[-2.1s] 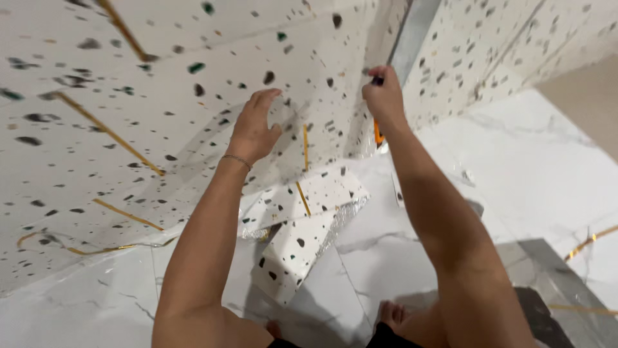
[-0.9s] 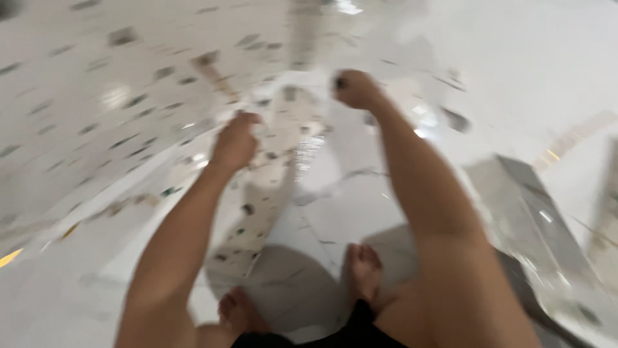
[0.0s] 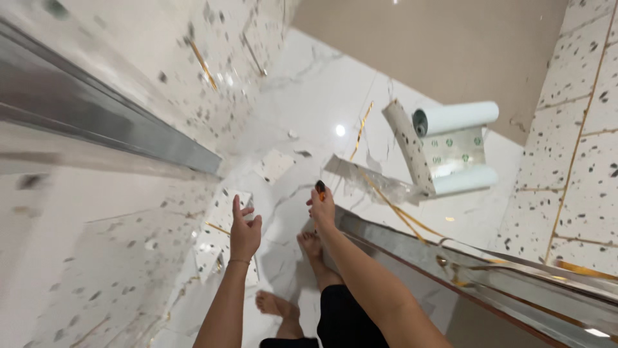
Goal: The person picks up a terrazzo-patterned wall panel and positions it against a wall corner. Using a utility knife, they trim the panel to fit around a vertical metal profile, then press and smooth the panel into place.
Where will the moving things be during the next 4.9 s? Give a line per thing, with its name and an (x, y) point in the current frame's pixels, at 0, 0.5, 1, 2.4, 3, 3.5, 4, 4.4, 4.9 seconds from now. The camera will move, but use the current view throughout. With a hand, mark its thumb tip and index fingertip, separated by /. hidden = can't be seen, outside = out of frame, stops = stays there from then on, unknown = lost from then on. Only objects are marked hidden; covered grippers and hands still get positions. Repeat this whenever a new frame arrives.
orange and black utility knife: (322, 193) (340, 191) (376, 191) outside outside outside outside outside outside
left hand: (260, 219)/(236, 198) (281, 224)/(276, 203) (292, 199)/(295, 177) outside outside outside outside outside outside
right hand: (313, 191)/(316, 189) (333, 196)/(339, 188) (366, 194)/(371, 190) outside outside outside outside outside outside

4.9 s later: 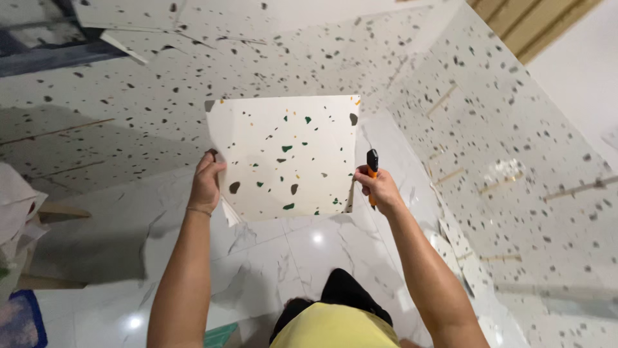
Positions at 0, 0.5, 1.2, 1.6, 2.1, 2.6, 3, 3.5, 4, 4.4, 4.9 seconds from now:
orange and black utility knife: (373, 176) (434, 197) (420, 196) (424, 206) (445, 246) (443, 234) (439, 197) (434, 189) (435, 212) (503, 320) outside
square terrazzo-patterned wall panel: (287, 157) (375, 165) (415, 161) (427, 162) (424, 199) (434, 200) (417, 152) (403, 136) (422, 167) (508, 230) (589, 330)
left hand: (222, 163)/(229, 149) (305, 162)/(309, 158) (376, 173)/(381, 171) (378, 171)/(383, 174) (384, 184)/(382, 193) (409, 213)/(418, 201) (405, 175)/(407, 172) (402, 152)/(402, 155) (399, 131)/(410, 125) (427, 180)/(438, 164) (503, 268)/(511, 252)
right hand: (356, 175)/(356, 175) (419, 192)/(419, 193) (418, 202)/(422, 194) (426, 216)/(429, 212) (436, 253)/(442, 255) (435, 225)/(453, 222) (437, 182)/(437, 179) (422, 182)/(427, 184) (425, 207)/(428, 211) (503, 305)/(509, 312) outside

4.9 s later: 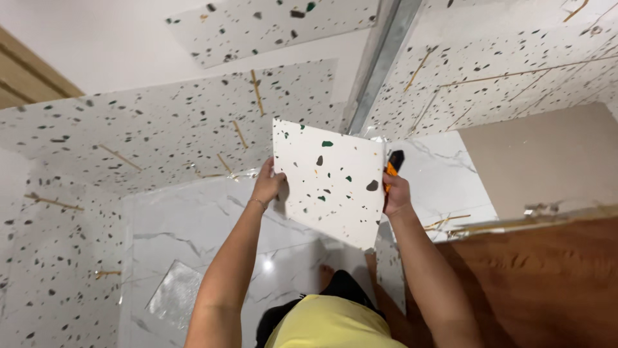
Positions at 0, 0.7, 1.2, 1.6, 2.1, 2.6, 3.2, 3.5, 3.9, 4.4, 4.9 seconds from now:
orange and black utility knife: (390, 174) (429, 143) (435, 142) (425, 137) (418, 137) (432, 128) (414, 121) (416, 121) (413, 115) (415, 109) (413, 107)
square terrazzo-patterned wall panel: (327, 182) (363, 142) (372, 141) (371, 136) (375, 122) (396, 108) (375, 107) (376, 107) (374, 103) (367, 105) (366, 102)
left hand: (284, 173)/(271, 158) (313, 139)/(312, 140) (325, 140)/(324, 135) (330, 133)/(328, 134) (324, 113)/(324, 108) (317, 100)/(319, 99) (317, 95)/(319, 95) (318, 93)/(320, 89) (318, 93)/(321, 87) (323, 96)/(321, 87) (329, 95)/(321, 87)
right hand: (381, 174)/(372, 169) (414, 141)/(422, 145) (424, 138)/(427, 143) (412, 139)/(420, 137) (408, 131)/(413, 128) (424, 122)/(433, 119) (407, 114)/(416, 111) (407, 115)/(416, 110) (405, 109)/(414, 107) (406, 104)/(415, 97) (404, 103)/(412, 99)

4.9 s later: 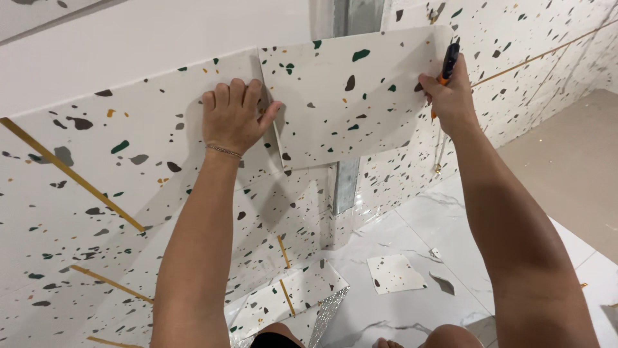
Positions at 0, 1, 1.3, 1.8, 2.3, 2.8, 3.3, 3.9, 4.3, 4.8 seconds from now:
left hand: (277, 101)/(253, 86) (275, 98)/(255, 84) (274, 97)/(255, 84) (272, 96)/(255, 84) (266, 93)/(256, 78) (278, 103)/(261, 66) (278, 100)/(256, 73) (279, 106)/(256, 76) stops
right hand: (423, 77)/(435, 65) (420, 72)/(435, 60) (421, 71)/(435, 57) (421, 71)/(439, 64) (421, 73)/(437, 66) (421, 73)/(437, 67) (425, 77)/(442, 70) (428, 79)/(446, 74) (433, 76)/(450, 61) (422, 69)/(435, 55)

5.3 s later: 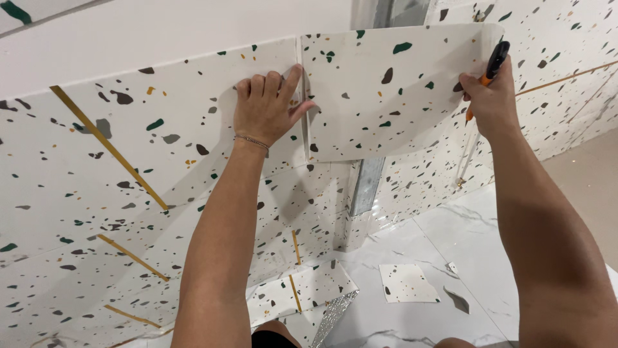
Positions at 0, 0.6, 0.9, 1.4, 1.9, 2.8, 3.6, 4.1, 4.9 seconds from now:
orange and black utility knife: (486, 80) (485, 78) (480, 79) (478, 78) (481, 76) (481, 75) (484, 83) (479, 91) (481, 97)
left hand: (311, 102)/(294, 67) (310, 102)/(294, 66) (308, 101)/(292, 71) (306, 98)/(294, 69) (307, 94)/(295, 68) (305, 92)/(295, 68) (309, 104)/(295, 69) (334, 157)/(330, 145) (317, 150)/(320, 141)
right hand: (463, 76)/(480, 61) (463, 76)/(475, 60) (458, 75)/(473, 58) (456, 75)/(472, 56) (458, 74)/(473, 59) (458, 72)/(472, 58) (459, 80)/(480, 75) (459, 88)/(480, 83) (462, 93)/(483, 86)

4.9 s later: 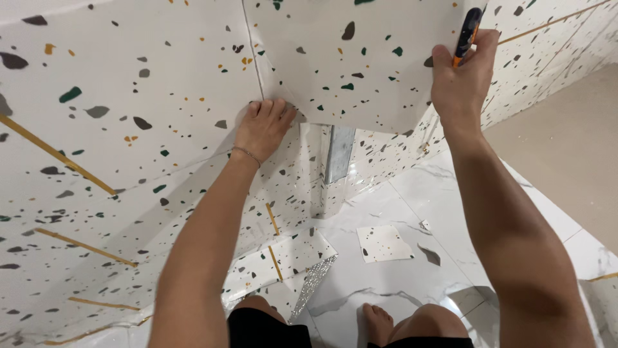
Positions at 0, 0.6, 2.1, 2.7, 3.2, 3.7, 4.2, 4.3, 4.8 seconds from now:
orange and black utility knife: (460, 54) (452, 63) (429, 122) (400, 152) (371, 159) (380, 145) (366, 150) (366, 150) (352, 148)
square terrazzo-patterned wall panel: (353, 50) (351, 53) (350, 58) (345, 66) (341, 62) (343, 60) (337, 68) (336, 66) (345, 45)
left hand: (285, 123)/(287, 113) (310, 119)/(309, 108) (282, 56)/(278, 8) (317, 108)/(322, 95) (323, 115)/(322, 99) (318, 109)/(322, 99) (315, 109)/(317, 98) (317, 108)/(320, 95) (316, 83)/(322, 57)
right hand: (439, 51)/(461, 42) (433, 68)/(454, 59) (408, 122)/(414, 130) (380, 156)/(392, 158) (357, 156)/(377, 159) (363, 143)/(370, 143) (350, 148)/(363, 149) (352, 149)/(362, 147) (339, 145)/(357, 147)

